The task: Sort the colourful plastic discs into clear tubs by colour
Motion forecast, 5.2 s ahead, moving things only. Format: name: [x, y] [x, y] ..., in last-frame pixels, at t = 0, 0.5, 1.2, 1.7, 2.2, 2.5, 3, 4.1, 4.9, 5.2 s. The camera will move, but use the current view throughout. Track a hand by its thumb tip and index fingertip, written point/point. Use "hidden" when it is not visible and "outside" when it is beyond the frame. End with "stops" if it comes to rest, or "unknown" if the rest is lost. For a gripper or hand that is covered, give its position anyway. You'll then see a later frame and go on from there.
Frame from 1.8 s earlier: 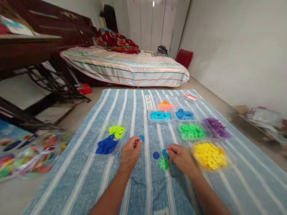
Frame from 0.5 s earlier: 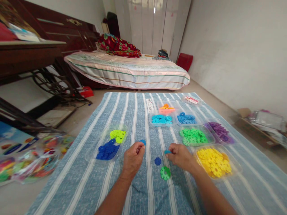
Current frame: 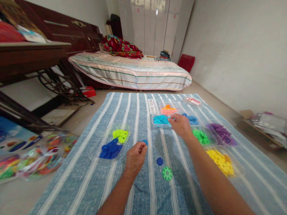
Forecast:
small dark blue disc: [160, 161] [160, 161] [161, 160] [164, 154] [163, 150] [163, 148] [162, 142] hidden hidden hidden
left hand: [145, 146]/[146, 147] [144, 144]/[143, 144] [144, 145]/[143, 144] [144, 145]/[144, 145] [144, 145]/[144, 145] [143, 145]/[143, 143] [143, 145]/[143, 143] [144, 148]/[144, 150] [142, 145]/[141, 139] [145, 148]/[143, 139]
right hand: [169, 119]/[169, 120] [162, 166]/[160, 161] [163, 161]/[166, 161] [165, 153]/[168, 155] [166, 148]/[168, 152] [165, 147]/[168, 150] [165, 140]/[167, 144] [127, 135]/[127, 139] [173, 164]/[172, 166] [171, 170]/[170, 169]

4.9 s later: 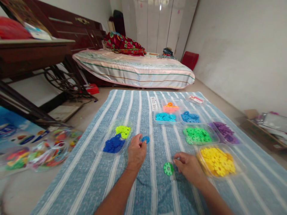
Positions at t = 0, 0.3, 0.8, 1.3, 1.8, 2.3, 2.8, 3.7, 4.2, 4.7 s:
medium blue disc: [146, 140] [146, 140] [153, 146] hidden hidden hidden hidden hidden hidden hidden
green disc: [168, 168] [168, 168] [168, 168] [168, 168] [168, 168] [172, 160] hidden hidden hidden hidden
clear tub for dark blue and lime discs: [117, 140] [117, 140] [117, 140] [117, 140] [117, 140] [117, 140] [117, 140] [150, 138] [168, 130] [169, 131]
left hand: [144, 141]/[143, 135] [146, 143]/[145, 136] [152, 148]/[152, 139] [154, 148]/[153, 141] [155, 147]/[154, 141] [155, 147]/[154, 141] [154, 146]/[154, 142] [147, 152]/[153, 156] [160, 136]/[163, 141] [157, 119]/[150, 112]
right hand: [174, 160]/[173, 162] [172, 165]/[171, 164] [158, 150]/[157, 146] [182, 120]/[180, 127] [171, 159]/[170, 159] [175, 158]/[178, 162] [172, 155]/[170, 156] [166, 167]/[163, 162] unknown

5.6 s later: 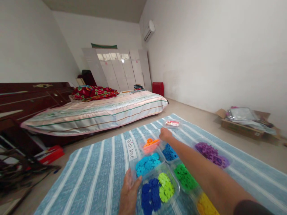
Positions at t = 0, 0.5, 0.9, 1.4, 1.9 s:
left hand: [138, 175]/[130, 169] [141, 174]/[133, 167] [142, 174]/[134, 166] [143, 174]/[134, 167] [137, 175]/[138, 172]

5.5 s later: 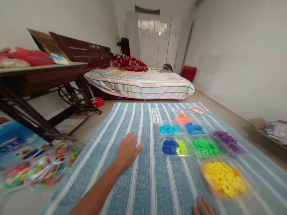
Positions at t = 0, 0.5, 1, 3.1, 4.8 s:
clear tub for dark blue and lime discs: [175, 148] [174, 146] [145, 161] [108, 139] [108, 139]
clear tub for turquoise discs: [170, 129] [170, 129] [170, 129] [140, 155] [147, 112]
clear tub for medium blue discs: [195, 128] [195, 128] [195, 128] [195, 128] [188, 126]
left hand: [140, 145]/[136, 139] [140, 140]/[139, 138] [131, 138]/[138, 140] [132, 137]/[143, 141] [148, 144]/[149, 141]

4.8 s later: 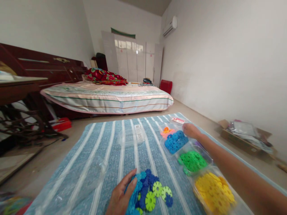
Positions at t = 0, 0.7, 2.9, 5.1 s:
clear tub for medium blue discs: [176, 142] [143, 163] [165, 139] [165, 139]
clear tub for orange discs: [167, 131] [167, 131] [138, 169] hidden
left hand: [135, 179]/[136, 171] [128, 177]/[131, 169] [118, 175]/[130, 167] [137, 181]/[140, 173]
right hand: [181, 132]/[183, 129] [147, 162]/[145, 157] [154, 161]/[153, 166] [193, 145]/[194, 143]

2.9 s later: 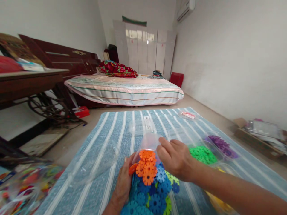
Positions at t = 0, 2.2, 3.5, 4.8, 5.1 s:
clear tub for green discs: [203, 155] [196, 154] [146, 155] [193, 153] [193, 153]
left hand: [129, 156]/[139, 151] [146, 164]/[148, 158] [140, 162]/[145, 158] [146, 163]/[142, 155] [144, 163]/[140, 153]
right hand: [163, 148]/[161, 152] [202, 139]/[203, 137] [155, 145]/[155, 147] unknown

